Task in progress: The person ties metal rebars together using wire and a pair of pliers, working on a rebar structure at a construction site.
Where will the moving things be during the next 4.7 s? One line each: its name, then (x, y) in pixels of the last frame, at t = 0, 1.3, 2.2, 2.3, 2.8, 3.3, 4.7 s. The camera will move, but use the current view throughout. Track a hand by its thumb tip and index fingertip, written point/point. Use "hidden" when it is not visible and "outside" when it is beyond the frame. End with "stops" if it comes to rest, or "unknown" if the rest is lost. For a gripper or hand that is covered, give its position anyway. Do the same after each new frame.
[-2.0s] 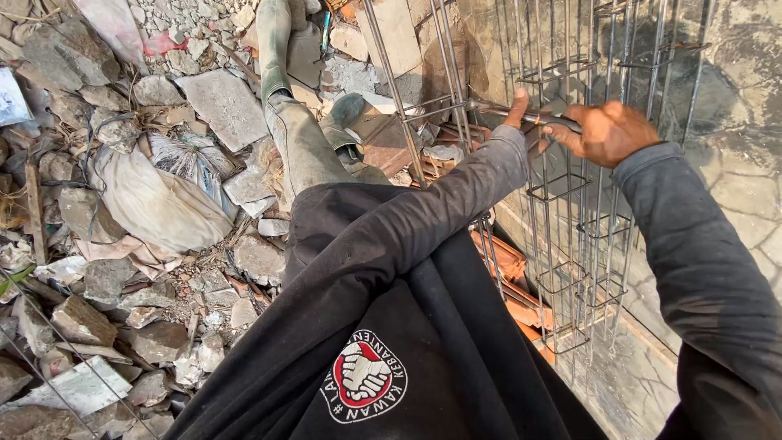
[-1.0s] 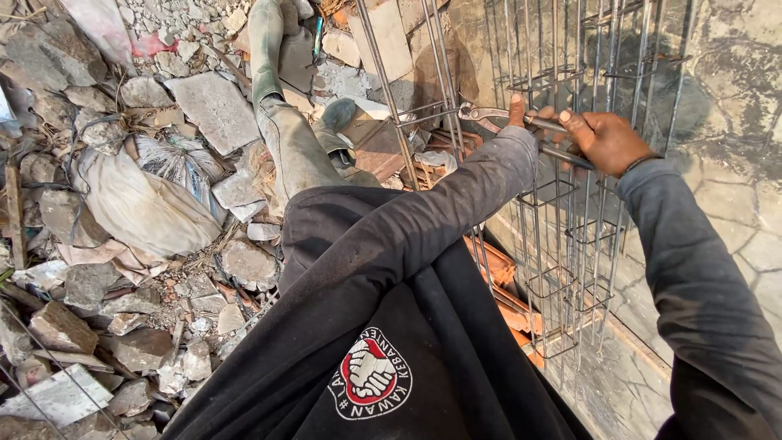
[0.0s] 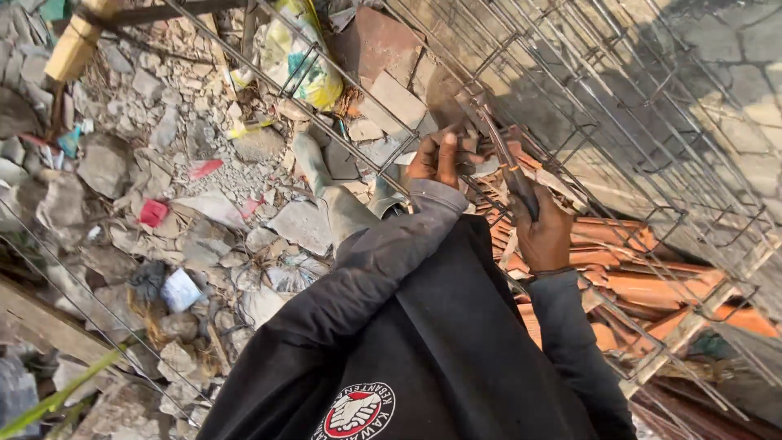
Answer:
long-handled metal pliers: (503, 156) (607, 241) hidden hidden hidden hidden hidden
thin piece of tie wire: hidden hidden (419, 271) (429, 254) (448, 254) (478, 242) (469, 251)
left hand: (450, 136)/(454, 132) (463, 211)/(464, 204) (415, 254)/(418, 248) (416, 247)/(418, 240) (448, 241)/(449, 238) (453, 245)/(451, 241) (469, 256)/(463, 252)
right hand: (513, 198)/(524, 183) (617, 245)/(618, 239) (432, 283)/(425, 281) (447, 266)/(441, 264) (463, 261)/(453, 256) (499, 243)/(504, 241) (478, 247)/(475, 245)

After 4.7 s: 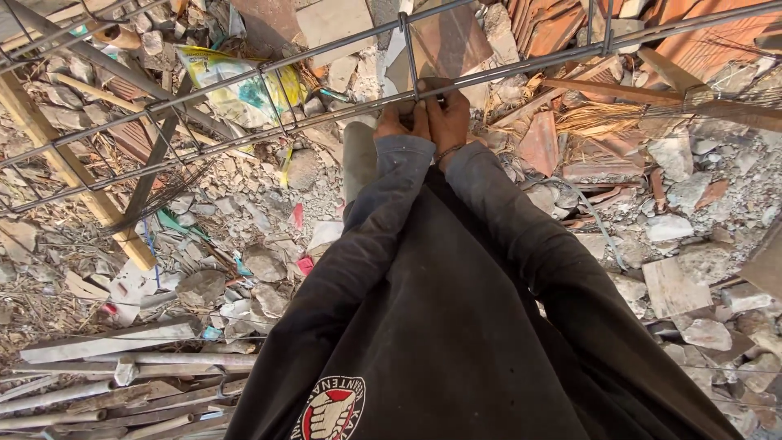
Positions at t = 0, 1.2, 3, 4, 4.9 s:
long-handled metal pliers: hidden hidden hidden (451, 180) (425, 152)
left hand: (420, 107)/(413, 109) (401, 103)/(415, 110) (428, 110)/(430, 117) (419, 85)/(414, 86) (431, 85)/(420, 91)
right hand: (423, 86)/(424, 84) (414, 121)/(424, 107) outside (455, 210)/(454, 185) (421, 183)/(430, 148)

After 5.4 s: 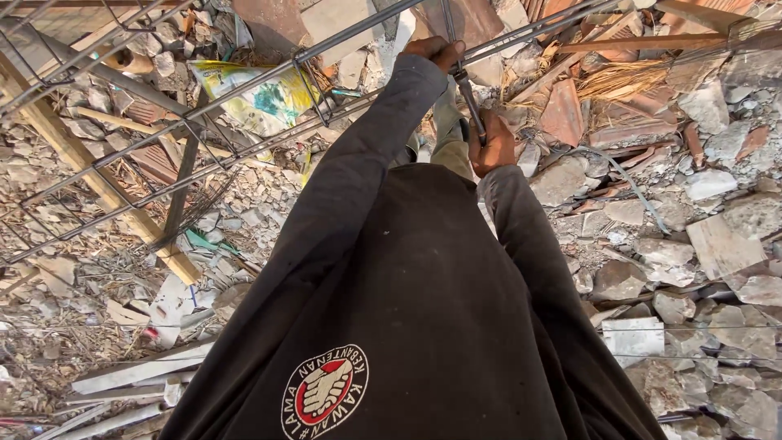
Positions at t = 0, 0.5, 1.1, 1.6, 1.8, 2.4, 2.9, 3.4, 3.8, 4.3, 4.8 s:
long-handled metal pliers: (470, 104) (464, 122) (468, 126) (480, 124) (478, 126) (468, 120) (459, 116) (460, 110) (466, 111) (479, 123) (477, 116)
left hand: (460, 48)/(450, 59) (456, 48)/(451, 57) (452, 60)/(439, 64) (484, 104)/(505, 107) (484, 104)/(503, 103) (492, 91)/(498, 109) (485, 95)/(483, 111) (489, 109)/(478, 118) (486, 106)/(471, 124) (488, 108)/(484, 106) (489, 99)/(485, 91)
right hand: (471, 124)/(475, 110) (452, 159)/(468, 147) (465, 156)/(465, 157) (494, 165)/(506, 143) (488, 168)/(495, 147) (471, 153)/(467, 169) (488, 150)/(474, 149) (489, 157)/(477, 152) (478, 168)/(485, 150) (473, 160)/(472, 151) (475, 146)/(479, 135)

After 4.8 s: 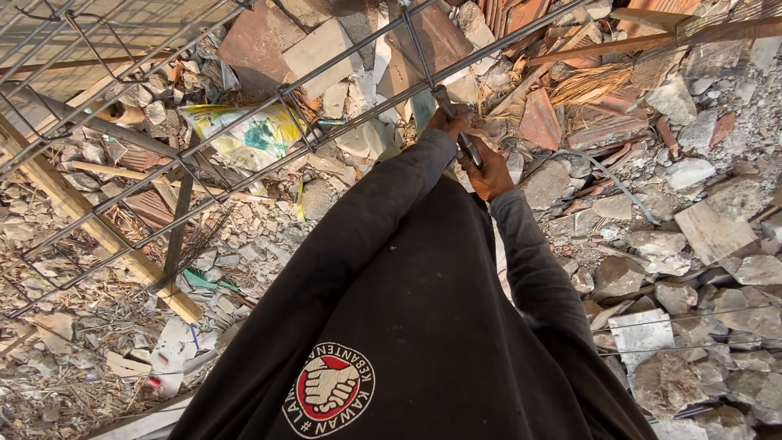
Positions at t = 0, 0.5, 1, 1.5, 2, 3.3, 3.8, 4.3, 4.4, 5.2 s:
long-handled metal pliers: (459, 130) (460, 161) (480, 156) (568, 119) outside outside stops
thin piece of tie wire: hidden hidden hidden hidden hidden hidden outside outside outside (623, 65)
left hand: (468, 112)/(464, 105) (458, 109)/(458, 125) (487, 129)/(486, 127) (412, 148)/(422, 139) (358, 146)/(356, 134) (415, 30)/(409, 35) (418, 29)/(410, 33) (414, 40)/(410, 43) (413, 43)/(410, 45) (529, 79)/(572, 28)
right hand: (459, 156)/(462, 146) (459, 161)/(455, 165) (477, 179)/(470, 176) (600, 118)/(601, 104) outside outside outside outside outside outside

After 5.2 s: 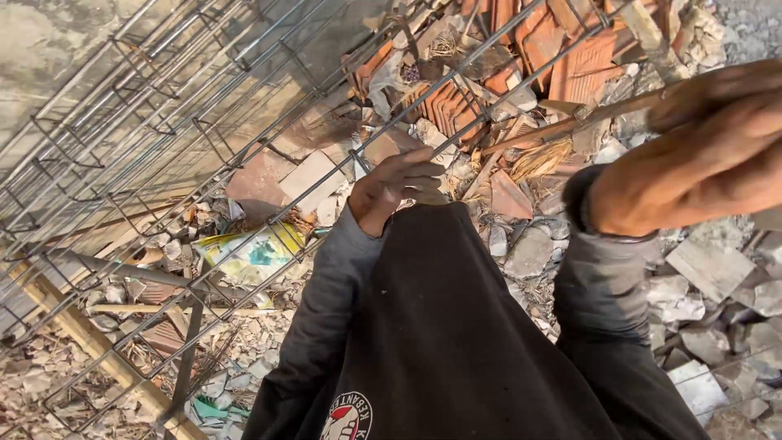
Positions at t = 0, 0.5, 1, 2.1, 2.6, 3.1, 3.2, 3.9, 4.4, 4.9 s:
thin piece of tie wire: (489, 155) (289, 250) (209, 278) (201, 274) (209, 279) (189, 292) (181, 300) (183, 314) (214, 303) (316, 258)
left hand: (387, 188)/(419, 149) (198, 218)/(214, 196) (40, 277)/(14, 253) outside (1, 288)/outside outside outside (11, 359)/outside (58, 329)/(50, 313) (291, 254)/(284, 247)
right hand: (626, 137)/(624, 125) (355, 285)/(341, 277) (358, 288)/(339, 283) (376, 277)/(362, 281) (380, 293)/(383, 285) (369, 289)/(362, 277) (369, 294)/(363, 283) (381, 299)/(358, 284) (371, 291)/(353, 278) (362, 268)/(346, 256)

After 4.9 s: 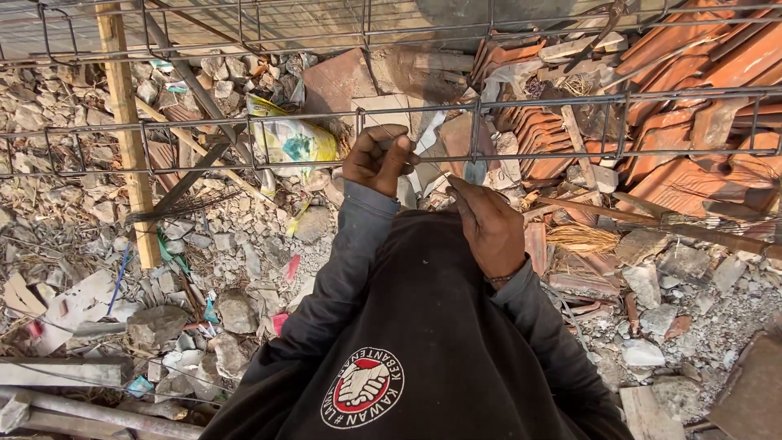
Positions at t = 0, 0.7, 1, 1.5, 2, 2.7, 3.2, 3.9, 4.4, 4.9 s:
thin piece of tie wire: (422, 161) (425, 188) (374, 163) (342, 75) (319, 90) (307, 100) (462, 143) (468, 106) (478, 99) (482, 105)
left hand: (402, 142)/(398, 132) (367, 142)/(369, 138) (237, 68)/(260, 72) outside/(137, 9) outside/(161, 2) outside (414, 140)/(421, 128) (462, 127)/(457, 126) (472, 119)/(466, 123) (469, 120)/(465, 124)
right hand: (456, 198)/(454, 177) (482, 213)/(470, 236) (505, 247)/(480, 271) (528, 193)/(508, 178) (492, 218)/(473, 214) (453, 210)/(443, 211) (495, 150)/(490, 136) (475, 79)/(476, 80) (484, 68)/(485, 70) (503, 83)/(505, 80)

